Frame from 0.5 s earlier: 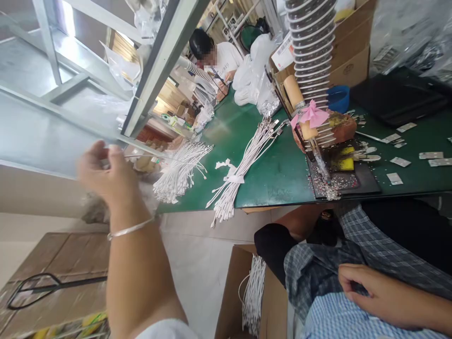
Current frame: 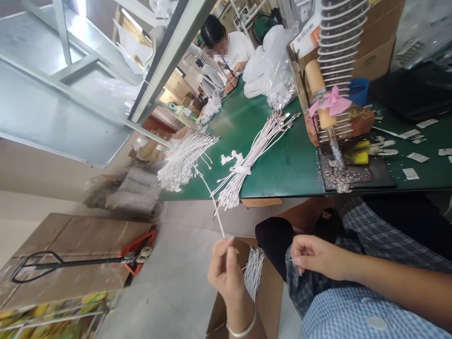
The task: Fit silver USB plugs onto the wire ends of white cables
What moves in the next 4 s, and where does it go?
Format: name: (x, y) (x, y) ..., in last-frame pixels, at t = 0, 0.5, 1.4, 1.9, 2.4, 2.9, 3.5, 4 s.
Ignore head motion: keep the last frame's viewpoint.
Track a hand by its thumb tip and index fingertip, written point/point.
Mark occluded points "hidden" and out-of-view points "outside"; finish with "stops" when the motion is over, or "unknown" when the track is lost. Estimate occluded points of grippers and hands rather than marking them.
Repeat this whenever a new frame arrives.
white cable with silver USB plug: (218, 218) (253, 226) (265, 260) (352, 235) (355, 216) (350, 208) stops
left hand: (228, 242)/(232, 237) (275, 305)/(279, 282) (242, 235)/(258, 234) (346, 240)/(355, 248) (356, 224)/(361, 219) (343, 214)/(352, 211) stops
right hand: (291, 262)/(299, 260) (292, 258)/(303, 260) (313, 302)/(311, 307) (411, 226)/(388, 210) (372, 201)/(376, 210) (363, 200)/(364, 208) (375, 203)/(353, 207) (372, 202)/(370, 212)

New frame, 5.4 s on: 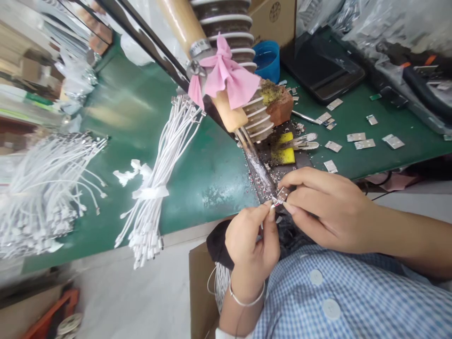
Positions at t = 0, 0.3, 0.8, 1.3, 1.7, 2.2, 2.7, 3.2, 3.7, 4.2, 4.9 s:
white cable with silver USB plug: (273, 205) (273, 205) (272, 204) (274, 205) (275, 212) (280, 228) (207, 278) (266, 273) (289, 249) (288, 249) (285, 251)
left hand: (267, 213)/(273, 209) (267, 213)/(273, 209) (267, 213)/(272, 207) (268, 213)/(272, 208) (269, 222)/(274, 214) (272, 236)/(278, 230) (199, 284)/(202, 280) (262, 282)/(266, 281) (292, 258)/(295, 257) (288, 256)/(292, 256) (285, 258)/(289, 256)
right hand: (294, 203)/(293, 213) (292, 204)/(291, 214) (292, 204)/(292, 215) (294, 203)/(294, 216) (294, 211)/(292, 219) (307, 230)/(303, 238) (315, 244)/(310, 253) (303, 251)/(300, 259) (307, 241)/(292, 234) (306, 245)/(291, 237) (311, 248)/(291, 240)

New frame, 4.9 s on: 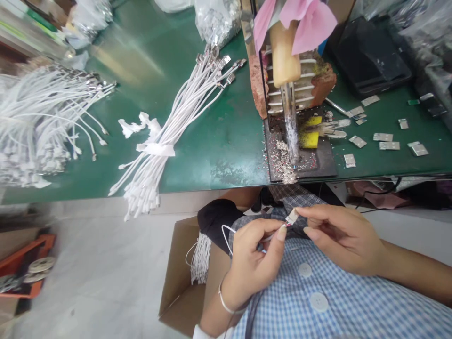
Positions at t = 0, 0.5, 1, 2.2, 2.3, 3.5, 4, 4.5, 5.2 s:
white cable with silver USB plug: (284, 226) outside hidden hidden hidden hidden hidden hidden hidden
white cable with silver USB plug: hidden hidden hidden hidden outside (284, 247) (300, 233) (302, 218) (292, 185)
thin solder wire: hidden hidden hidden hidden hidden (303, 236) hidden hidden (302, 189)
left hand: (282, 233)/(286, 232) outside (163, 256)/(157, 253) unknown
right hand: (311, 228)/(295, 216) (290, 242)/(280, 237) (287, 235)/(277, 224) (277, 253)/(277, 257) (277, 252)/(277, 257) (272, 269)/(270, 273) (318, 227)/(307, 219) (336, 203)/(318, 202) (314, 193)/(316, 201)

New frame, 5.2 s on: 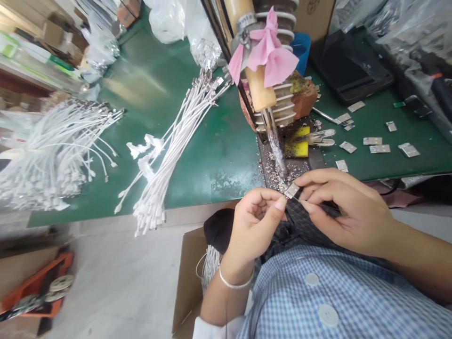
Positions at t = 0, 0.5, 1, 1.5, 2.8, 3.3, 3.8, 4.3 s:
white cable with silver USB plug: (287, 196) (288, 190) (288, 189) (288, 188) (289, 188) (290, 191) (292, 210) (219, 238)
left hand: (285, 200)/(283, 205) (286, 194)/(284, 198) (286, 194)/(285, 198) (285, 194)/(283, 196) (285, 199)/(287, 197) (286, 202)/(288, 202) (286, 217)/(289, 217) (216, 244)/(216, 244)
right hand: (309, 203)/(310, 210) (307, 194)/(309, 201) (303, 192)/(307, 199) (302, 192)/(307, 198) (300, 189)/(303, 196) (301, 191)/(303, 200) (312, 210)/(314, 217) (315, 226)/(315, 235)

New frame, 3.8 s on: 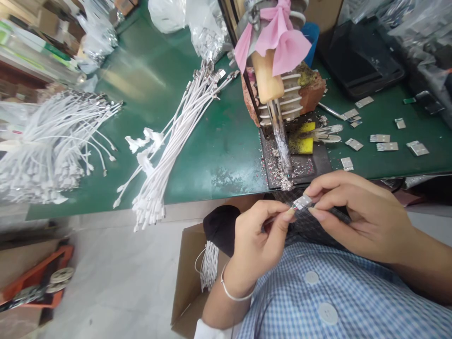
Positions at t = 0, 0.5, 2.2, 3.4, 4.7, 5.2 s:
white cable with silver USB plug: (295, 207) (219, 234) hidden hidden hidden hidden
few white cables with silver USB plugs: hidden hidden hidden (76, 101) (242, 266) (249, 264)
left hand: (288, 215)/(291, 214) (216, 240)/(216, 240) (166, 157)/(164, 159) (39, 186)/(39, 210) (226, 241)/(242, 243) (265, 262)/(272, 263)
right hand: (316, 208)/(318, 215) (318, 224)/(318, 233) unknown

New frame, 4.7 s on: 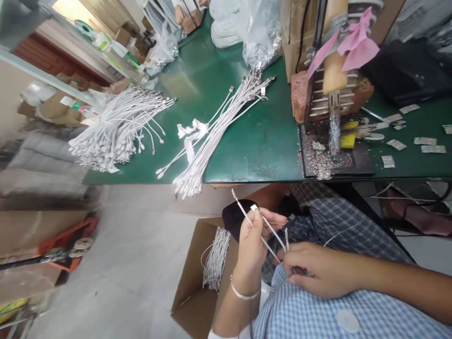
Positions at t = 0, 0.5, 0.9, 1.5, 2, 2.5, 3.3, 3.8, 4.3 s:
few white cables with silver USB plugs: (268, 240) (274, 241) (286, 251) (311, 249) (309, 220) (300, 192) (297, 176) stops
thin solder wire: (335, 235) (345, 239) hidden hidden hidden (357, 187) hidden hidden hidden
left hand: (261, 210)/(272, 218) (294, 236)/(297, 244) (325, 265)/(316, 262) (350, 255)/(349, 264) (349, 220)/(345, 232) (336, 187)/(336, 196) (330, 168)/(329, 178) (331, 167)/(330, 176) (331, 167)/(331, 174)
right hand: (293, 280)/(292, 286) (309, 287)/(309, 293) (340, 273)/(345, 281) (361, 249)/(359, 258) (361, 219)/(353, 217) (366, 191)/(365, 197) (351, 174)/(353, 175) stops

